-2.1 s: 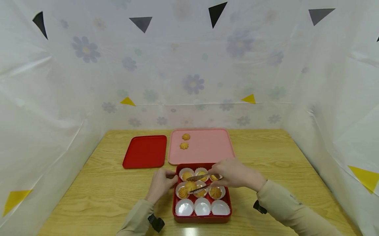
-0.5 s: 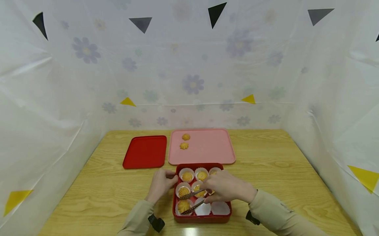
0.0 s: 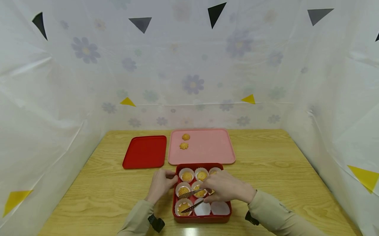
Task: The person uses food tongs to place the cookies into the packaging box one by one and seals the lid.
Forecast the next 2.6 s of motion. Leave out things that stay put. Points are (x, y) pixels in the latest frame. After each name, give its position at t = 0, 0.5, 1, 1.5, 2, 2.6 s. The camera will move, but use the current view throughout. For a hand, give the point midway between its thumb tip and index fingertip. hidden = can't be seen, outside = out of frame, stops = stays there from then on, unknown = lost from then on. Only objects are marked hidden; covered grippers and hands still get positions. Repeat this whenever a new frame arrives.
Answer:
metal food tongs: (197, 198) (199, 196) (204, 187) (205, 170) (207, 157) (203, 147)
right hand: (207, 199) (207, 197) (210, 189) (211, 175) (210, 164) (207, 154)

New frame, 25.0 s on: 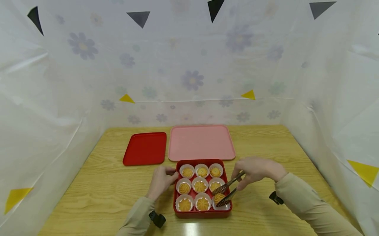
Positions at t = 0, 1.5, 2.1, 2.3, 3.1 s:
metal food tongs: (229, 189) (228, 190) (230, 160) (234, 154) (250, 152)
right hand: (236, 187) (237, 189) (236, 164) (240, 158) (252, 159)

